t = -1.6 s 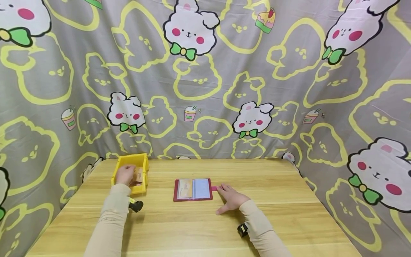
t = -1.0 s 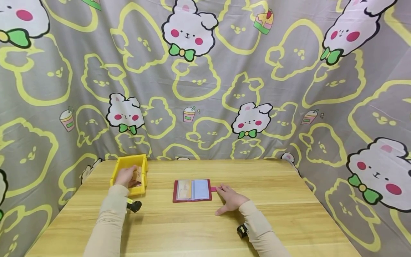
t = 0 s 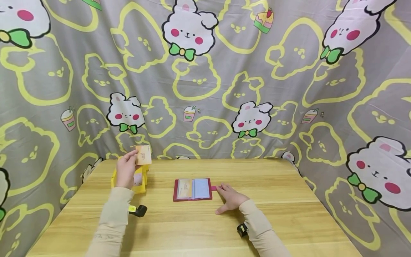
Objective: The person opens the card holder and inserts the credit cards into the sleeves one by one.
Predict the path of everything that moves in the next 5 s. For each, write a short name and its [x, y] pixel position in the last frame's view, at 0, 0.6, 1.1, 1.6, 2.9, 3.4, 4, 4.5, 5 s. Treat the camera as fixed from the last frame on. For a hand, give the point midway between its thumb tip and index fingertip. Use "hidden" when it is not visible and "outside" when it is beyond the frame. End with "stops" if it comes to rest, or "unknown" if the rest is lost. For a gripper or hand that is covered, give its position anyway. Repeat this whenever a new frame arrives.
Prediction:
gold credit card: [143, 155] [175, 169] [186, 183] [188, 187] [191, 187] stops
left hand: [135, 153] [169, 169] [183, 183] [186, 187] [188, 186] [185, 185] [187, 185] [185, 185] [188, 185]

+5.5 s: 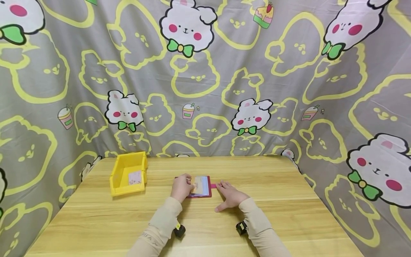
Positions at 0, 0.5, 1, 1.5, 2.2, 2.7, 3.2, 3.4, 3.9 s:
gold credit card: [197, 185] [199, 185] [200, 185] [199, 182] [191, 182] [186, 185] stops
left hand: [193, 183] [193, 183] [195, 189] [201, 190] [190, 185] [174, 189] [151, 182] [140, 172] [130, 164]

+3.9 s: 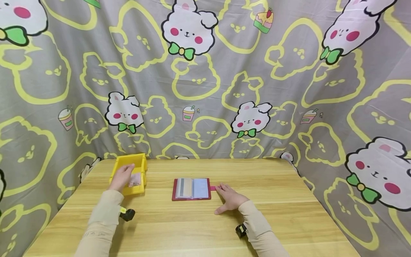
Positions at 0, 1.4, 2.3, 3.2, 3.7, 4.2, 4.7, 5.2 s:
pink floral credit card: [135, 179] [135, 178] [134, 174] [142, 164] [170, 170] [191, 175] [200, 181] [202, 181]
left hand: [130, 165] [127, 167] [127, 166] [133, 156] [163, 162] [186, 167] [194, 173] [191, 173]

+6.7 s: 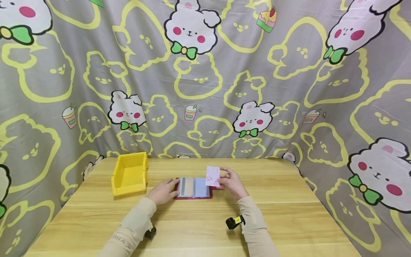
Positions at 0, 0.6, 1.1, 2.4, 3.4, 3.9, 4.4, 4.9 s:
pink floral credit card: [213, 176] [209, 180] [200, 184] [196, 186] [188, 187] stops
left hand: [179, 187] [179, 189] [179, 189] [179, 190] [179, 190] [179, 189] [175, 183] [173, 181]
right hand: [218, 176] [215, 178] [205, 182] [200, 185] [194, 184] [193, 184] [215, 177] [224, 184]

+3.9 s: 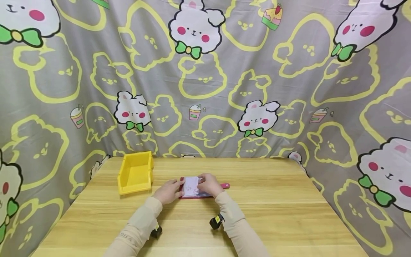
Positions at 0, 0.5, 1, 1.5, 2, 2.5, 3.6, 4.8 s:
red card holder: [198, 188] [198, 188] [198, 188] [198, 188] [199, 187] [207, 185] stops
left hand: [183, 188] [180, 183] [177, 180] [177, 180] [179, 176] [204, 186] [205, 198] [205, 198]
right hand: [198, 184] [219, 177] [229, 184] [229, 188] [230, 187] [230, 187] [212, 181] [207, 186]

